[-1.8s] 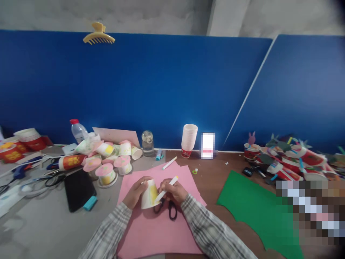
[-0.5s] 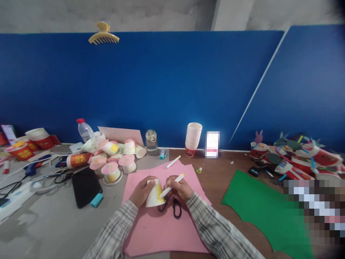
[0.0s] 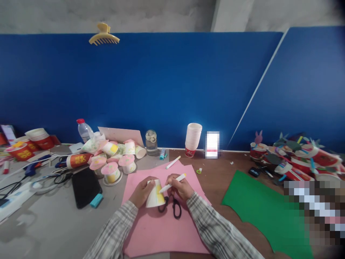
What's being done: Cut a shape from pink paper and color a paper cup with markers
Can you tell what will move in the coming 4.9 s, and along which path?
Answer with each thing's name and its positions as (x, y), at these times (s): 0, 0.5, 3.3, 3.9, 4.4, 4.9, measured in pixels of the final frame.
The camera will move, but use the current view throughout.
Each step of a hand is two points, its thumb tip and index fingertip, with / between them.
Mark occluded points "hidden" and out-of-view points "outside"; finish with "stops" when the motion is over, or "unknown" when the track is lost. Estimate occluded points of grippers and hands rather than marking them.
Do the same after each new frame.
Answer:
white paper cup with yellow patch: (155, 195) (155, 195) (155, 195) (154, 191) (150, 184) (155, 189)
white marker with yellow end: (173, 183) hidden (171, 184) (177, 173) (174, 182) (169, 184)
left hand: (155, 181)/(158, 182) (155, 182)/(158, 182) (153, 181)/(158, 182) (149, 178)/(154, 175) (140, 175)/(147, 169) (144, 179)/(151, 171)

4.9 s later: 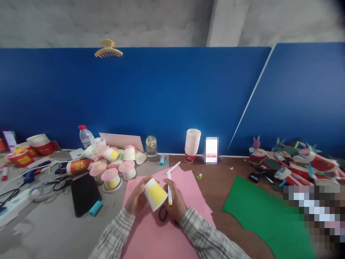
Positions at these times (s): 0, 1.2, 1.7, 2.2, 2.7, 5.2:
white paper cup with yellow patch: (155, 194) (157, 189) (156, 190) (158, 191) (159, 189) (155, 166)
white marker with yellow end: (169, 190) (170, 190) (170, 188) (171, 190) (171, 188) (174, 182)
left hand: (144, 184)/(152, 176) (149, 186)/(155, 179) (153, 187)/(154, 178) (151, 187)/(154, 177) (156, 191)/(159, 184) (153, 187)/(155, 179)
right hand: (166, 198)/(163, 181) (168, 196)/(163, 184) (169, 197)/(163, 181) (168, 196)/(164, 181) (169, 194)/(165, 180) (178, 176)/(168, 179)

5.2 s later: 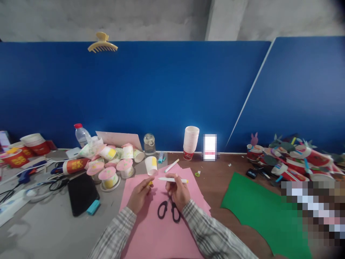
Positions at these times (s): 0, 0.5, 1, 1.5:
small yellow marker cap: (151, 185) (153, 187) (156, 188) (159, 192)
left hand: (151, 185)/(153, 178) (154, 187)/(156, 185) (155, 189)/(158, 189) (158, 194)/(162, 194)
right hand: (176, 174)/(167, 177) (170, 178)/(166, 183) (170, 178)/(166, 183) (170, 179)/(167, 187)

